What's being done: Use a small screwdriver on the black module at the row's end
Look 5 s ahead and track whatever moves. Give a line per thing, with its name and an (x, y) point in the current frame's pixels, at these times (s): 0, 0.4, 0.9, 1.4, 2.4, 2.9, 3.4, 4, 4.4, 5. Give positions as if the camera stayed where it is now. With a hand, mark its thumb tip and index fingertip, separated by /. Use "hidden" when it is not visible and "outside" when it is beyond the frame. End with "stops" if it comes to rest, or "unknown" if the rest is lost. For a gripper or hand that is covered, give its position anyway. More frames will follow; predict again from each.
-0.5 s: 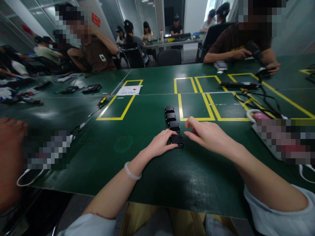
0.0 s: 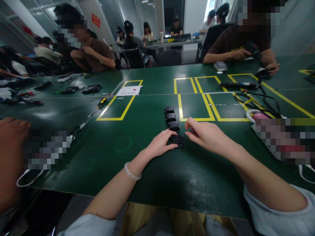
right hand: (188, 133)/(188, 130) (188, 133)/(187, 130) (187, 134)/(187, 131) (188, 135)/(187, 132) (190, 130)/(192, 129) (188, 131)/(190, 131) (188, 129)/(190, 129) (189, 124)/(192, 124) stops

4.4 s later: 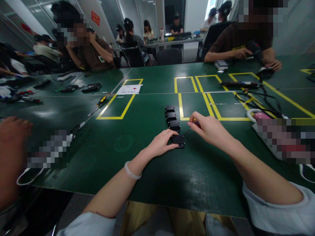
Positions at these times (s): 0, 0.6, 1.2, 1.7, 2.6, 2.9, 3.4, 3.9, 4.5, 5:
right hand: (189, 124)/(191, 124) (189, 124)/(190, 124) (184, 124)/(190, 125) (181, 126)/(185, 125) (187, 125)/(188, 125) stops

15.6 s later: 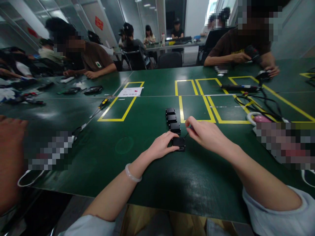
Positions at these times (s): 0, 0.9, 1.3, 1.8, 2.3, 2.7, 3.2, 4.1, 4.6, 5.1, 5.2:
small screwdriver: (190, 131) (189, 132) (190, 132) (190, 131) (189, 131) (190, 130) (188, 129) (178, 130) (174, 130) stops
right hand: (187, 129)/(187, 127) (186, 129)/(188, 128) (187, 129)/(187, 127) (186, 129)/(187, 127) (186, 128)/(188, 127) (187, 129)/(187, 126) (186, 128)/(187, 127) (175, 129)/(175, 129) (171, 127)/(173, 126) stops

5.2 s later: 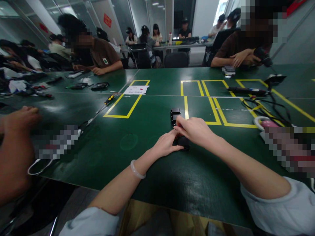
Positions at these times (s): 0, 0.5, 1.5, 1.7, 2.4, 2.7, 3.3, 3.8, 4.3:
right hand: (177, 127)/(179, 126) (178, 128)/(178, 126) (182, 130)/(184, 131) (182, 131)/(184, 132) (176, 133)/(178, 132) (175, 134)/(178, 134) (176, 135)/(177, 133) (177, 133)/(176, 131) (176, 131)/(179, 132)

